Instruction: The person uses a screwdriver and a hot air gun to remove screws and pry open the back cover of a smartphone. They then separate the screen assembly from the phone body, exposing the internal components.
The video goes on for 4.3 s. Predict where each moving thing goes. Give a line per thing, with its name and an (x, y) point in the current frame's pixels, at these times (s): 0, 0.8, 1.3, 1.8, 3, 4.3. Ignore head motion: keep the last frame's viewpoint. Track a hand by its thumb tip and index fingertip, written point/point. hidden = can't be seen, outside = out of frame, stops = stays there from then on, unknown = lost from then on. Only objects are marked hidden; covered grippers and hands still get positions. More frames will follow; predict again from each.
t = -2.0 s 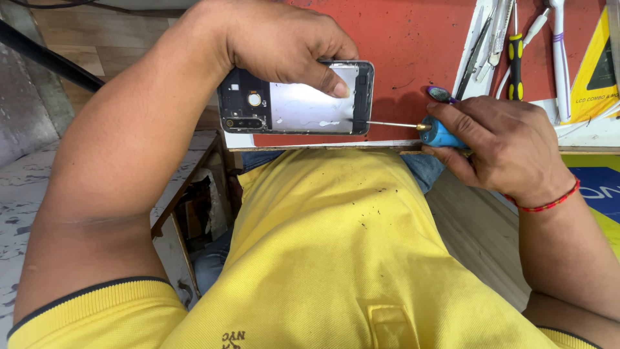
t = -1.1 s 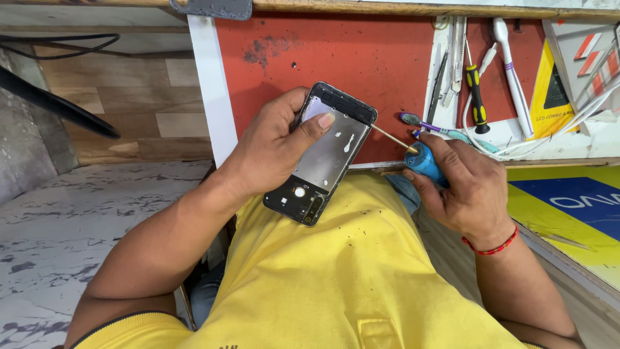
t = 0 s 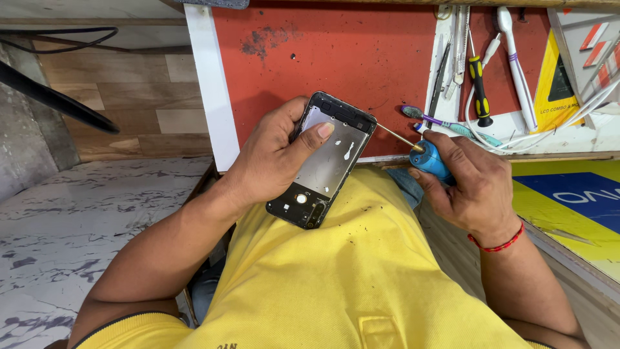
smartphone with back cover removed: (322, 160) (325, 160) (344, 147) (351, 147) stops
blue electric rotary tool with metal shaft: (429, 160) (441, 159) (414, 158) (408, 151) (403, 154) (400, 158)
left hand: (331, 126)/(337, 122) (331, 126)/(335, 124) (335, 123)/(328, 125) (342, 127)/(333, 132) (343, 130)/(330, 138) (344, 131)/(328, 139)
right hand: (413, 169)/(425, 134) (421, 163)/(437, 127) (397, 161)/(418, 126) (391, 154)/(411, 120) (385, 158)/(407, 126) (383, 162)/(404, 128)

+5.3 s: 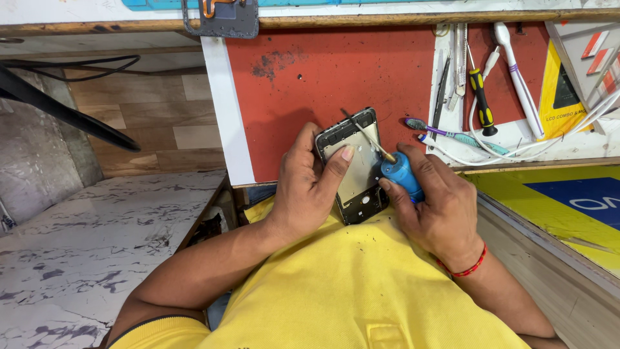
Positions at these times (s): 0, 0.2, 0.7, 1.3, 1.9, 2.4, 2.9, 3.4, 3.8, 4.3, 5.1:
left hand: (349, 149)/(333, 157) (349, 149)/(332, 157) (350, 150)/(331, 159) (351, 150)/(332, 159) (353, 151)/(334, 160) (352, 152)/(334, 160) (354, 153)/(335, 160) (351, 151)/(336, 157) (355, 154)/(336, 159) (356, 156)/(337, 161) (358, 166)/(337, 158)
right hand: (384, 180)/(403, 143) (389, 176)/(409, 138) (386, 175)/(406, 137) (386, 176)/(406, 139) (383, 178)/(402, 141) (384, 178)/(405, 138) (389, 174)/(409, 138) (384, 180)/(403, 146) (386, 183)/(404, 144) (385, 186)/(402, 147) (382, 193)/(398, 154)

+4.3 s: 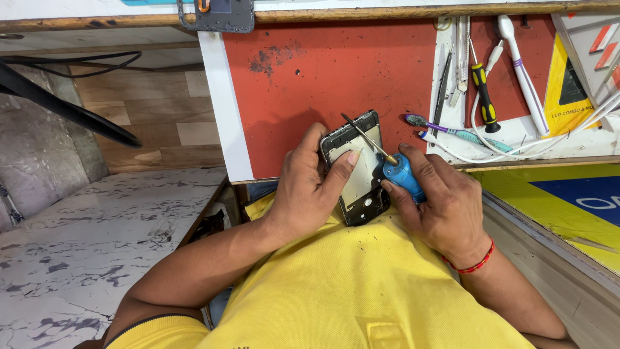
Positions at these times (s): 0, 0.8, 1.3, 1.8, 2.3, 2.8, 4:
blue electric rotary tool with metal shaft: (402, 175) (397, 181) (395, 181) (392, 186) (391, 185) (391, 185) (388, 180)
left hand: (355, 153)/(336, 158) (357, 163)/(336, 156) (354, 163)/(335, 152) (356, 161)/(337, 149) (354, 155)/(337, 141) (352, 156)/(334, 142) (350, 153)/(336, 130)
right hand: (385, 184)/(402, 145) (382, 191)/(399, 152) (380, 191)/(396, 153) (377, 194)/(391, 156) (376, 193)/(391, 156) (378, 196)/(392, 159) (374, 188)/(387, 148)

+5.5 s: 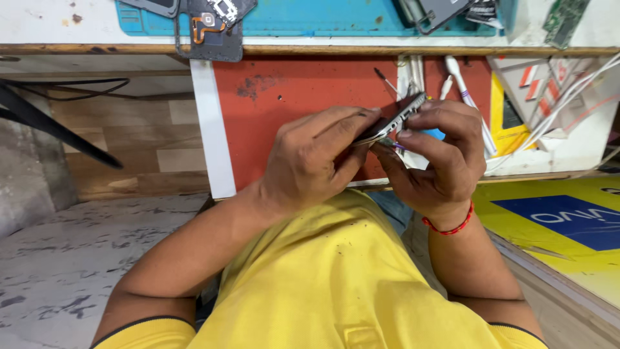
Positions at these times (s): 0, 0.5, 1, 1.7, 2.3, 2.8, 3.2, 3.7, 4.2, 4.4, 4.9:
smartphone with back cover removed: (386, 126) (378, 141) (346, 161) (342, 157) (336, 155) (333, 157) (336, 158) (360, 162) (362, 166) (351, 161) (329, 162)
left hand: (362, 144)/(370, 111) (388, 187)/(379, 114) (371, 136)/(353, 132) (368, 129)/(348, 127) (372, 142)/(348, 137) (368, 136)/(352, 142) (359, 157)/(375, 135) (374, 209)/(386, 123) (370, 206)/(377, 109) (347, 193)/(366, 104) (313, 192)/(352, 125)
right hand: (377, 141)/(409, 130) (397, 150)/(430, 154) (378, 145)/(397, 144) (373, 138)/(396, 133) (369, 134)/(399, 121) (363, 133)/(394, 118) (370, 145)/(396, 125) (369, 167)/(381, 146) (365, 164)/(395, 139) (353, 165)/(392, 141) (324, 164)/(359, 131)

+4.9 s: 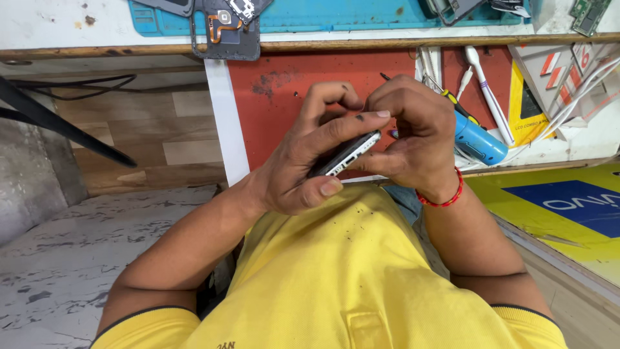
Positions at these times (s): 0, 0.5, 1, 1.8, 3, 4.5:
smartphone with back cover removed: (345, 157) (310, 129) (328, 133) (349, 98) (356, 121) (347, 121)
left hand: (331, 187)/(370, 120) (282, 138)/(336, 100) (302, 140)/(356, 104) (364, 119)/(358, 52) (361, 167)/(322, 92) (360, 149)/(328, 71)
right hand: (339, 158)/(374, 125) (318, 141)/(346, 113) (328, 145)/(358, 128) (335, 150)/(368, 77) (362, 163)/(410, 95) (358, 119)/(344, 111)

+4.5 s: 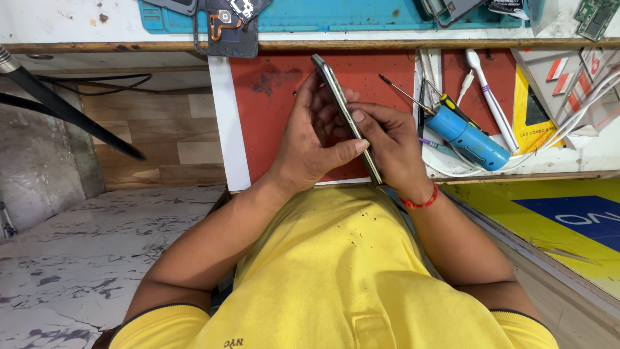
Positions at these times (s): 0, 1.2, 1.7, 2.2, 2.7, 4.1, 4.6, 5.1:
smartphone with back cover removed: (348, 118) (338, 127) (335, 133) (334, 131) (332, 131) (329, 136) (363, 119) (376, 114)
left hand: (359, 146)/(329, 68) (345, 143)/(353, 100) (346, 146)/(355, 114) (345, 142)/(356, 107) (350, 141)/(353, 113) (336, 127)/(374, 106) (369, 139)/(398, 91) (349, 133)/(391, 89)
right hand: (359, 117)/(346, 109) (382, 110)/(390, 110) (377, 111)/(378, 114) (375, 113)/(372, 109) (376, 108)/(376, 98) (364, 121)/(390, 91) (383, 130)/(391, 115) (384, 121)/(399, 93)

